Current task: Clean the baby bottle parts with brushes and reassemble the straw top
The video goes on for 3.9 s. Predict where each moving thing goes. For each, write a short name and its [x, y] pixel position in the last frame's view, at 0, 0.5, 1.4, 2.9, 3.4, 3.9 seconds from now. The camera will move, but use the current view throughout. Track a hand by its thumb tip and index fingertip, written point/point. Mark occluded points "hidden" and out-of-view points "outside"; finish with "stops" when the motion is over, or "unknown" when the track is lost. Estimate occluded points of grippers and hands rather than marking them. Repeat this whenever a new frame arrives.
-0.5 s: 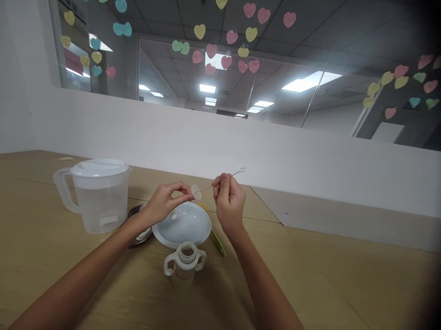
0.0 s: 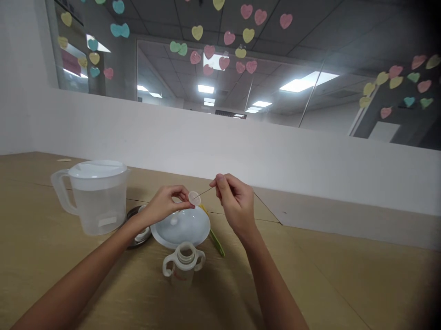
thin wire straw brush: [209, 189] [200, 193] [236, 191] [193, 209] [198, 216] [176, 227]
clear straw with valve disc and weight: [193, 198] [190, 195] [189, 199] [190, 226] [190, 207] [188, 190]
left hand: [194, 204]/[192, 203] [192, 198]/[194, 201] [188, 200]/[187, 201] [189, 231]/[186, 238] [192, 207]/[191, 212] [194, 194]/[194, 199]
right hand: [218, 176]/[211, 189] [218, 188]/[204, 196] [305, 178]/[272, 192] [203, 203]/[202, 211] [209, 215]/[208, 215] [193, 192]/[187, 194]

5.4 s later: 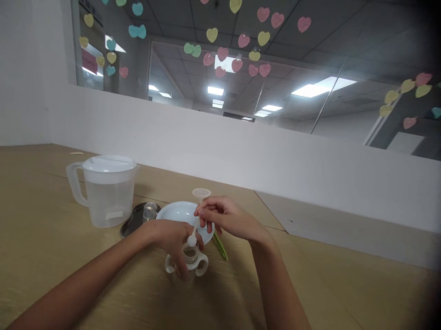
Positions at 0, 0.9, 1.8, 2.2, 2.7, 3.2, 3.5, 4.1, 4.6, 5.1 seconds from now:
clear straw with valve disc and weight: [199, 207] [185, 250] [189, 253] stops
nipple top with white screw collar: [147, 231] [147, 231] [147, 229] [146, 229] [144, 216] [201, 203] [204, 200] [206, 199] [206, 196] [209, 201]
left hand: [187, 275]/[201, 253] [169, 252]/[181, 236] [153, 221]/[156, 222] [147, 227]/[155, 224] [143, 211]/[148, 210] [187, 205]/[201, 202] [193, 201]/[207, 200] [196, 188]/[201, 184] [192, 197]/[209, 197] [198, 210]/[204, 179]
right hand: [197, 211]/[197, 219] [194, 239]/[185, 243] [198, 225]/[192, 230] [198, 223]/[193, 228] [198, 218]/[194, 221] [188, 212]/[189, 184] [195, 204]/[193, 194] [193, 205]/[199, 192] [194, 200]/[199, 190] [201, 203]/[205, 205]

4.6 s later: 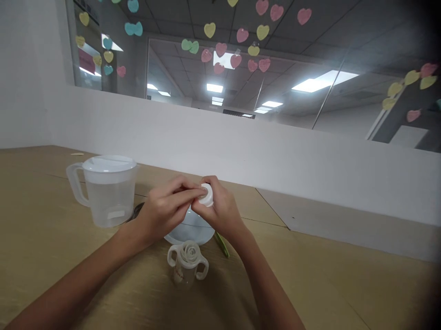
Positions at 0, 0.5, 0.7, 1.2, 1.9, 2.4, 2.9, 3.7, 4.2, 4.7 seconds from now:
nipple top with white screw collar: [205, 194] [210, 199] [201, 216] [192, 245] [192, 250] stops
left hand: [192, 195]/[209, 195] [198, 208]/[203, 177] [179, 253]/[199, 220] [181, 262]/[189, 246] [179, 262]/[190, 248] [181, 264]/[192, 246] [181, 265]/[187, 254] [178, 265]/[189, 250] [177, 269]/[188, 254] unknown
right hand: [194, 198]/[199, 188] [202, 201]/[205, 203] [196, 224]/[196, 220] [197, 252]/[185, 242] [188, 243]/[198, 246] [195, 245]/[193, 240] [193, 230]/[195, 238] [195, 241]/[193, 239] [193, 261]/[188, 245] [188, 262]/[193, 248]

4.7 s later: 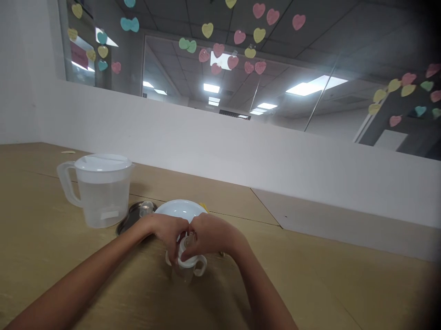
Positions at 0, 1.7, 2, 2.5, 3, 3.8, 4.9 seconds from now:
clear dome bottle cap: [146, 209] [149, 204] [148, 203] [164, 197] [196, 219] [205, 221] [188, 238]
right hand: [183, 261]/[189, 247] [190, 236]/[197, 223] [188, 237]/[196, 222] [189, 229]/[194, 201] [191, 234]/[189, 191] [200, 229]/[198, 217] [189, 259]/[179, 240]

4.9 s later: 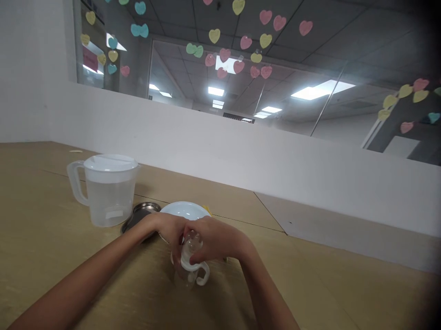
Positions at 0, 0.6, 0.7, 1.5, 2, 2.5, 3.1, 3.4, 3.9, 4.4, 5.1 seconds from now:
clear dome bottle cap: [192, 241] [195, 239] [195, 239] [199, 228] hidden hidden hidden hidden [194, 228] stops
right hand: [194, 263]/[183, 243] [191, 254]/[192, 240] [191, 251]/[191, 238] [204, 227]/[201, 221] [194, 232]/[189, 226] [194, 232]/[205, 249] [185, 256]/[194, 249] [192, 257]/[197, 247] [192, 256]/[203, 252] [194, 253]/[197, 249] [188, 268]/[184, 250]

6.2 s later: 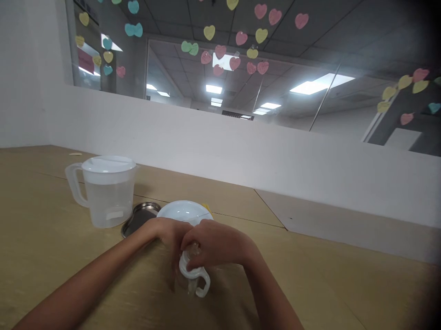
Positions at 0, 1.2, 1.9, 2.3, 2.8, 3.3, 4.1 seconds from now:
clear straw with valve disc and weight: hidden [189, 217] [185, 225] [184, 227] [182, 230] stops
nipple top with white screw collar: [189, 258] [208, 197] [197, 203] [195, 207] [196, 204] [192, 199] [191, 199]
left hand: [174, 280]/[193, 259] [202, 205]/[202, 214] unknown
right hand: [191, 265]/[183, 256] [220, 190]/[216, 189] [205, 194]/[201, 193] [200, 198]/[197, 196] [201, 196]/[198, 196] [199, 199]/[196, 193] [202, 197]/[197, 195]

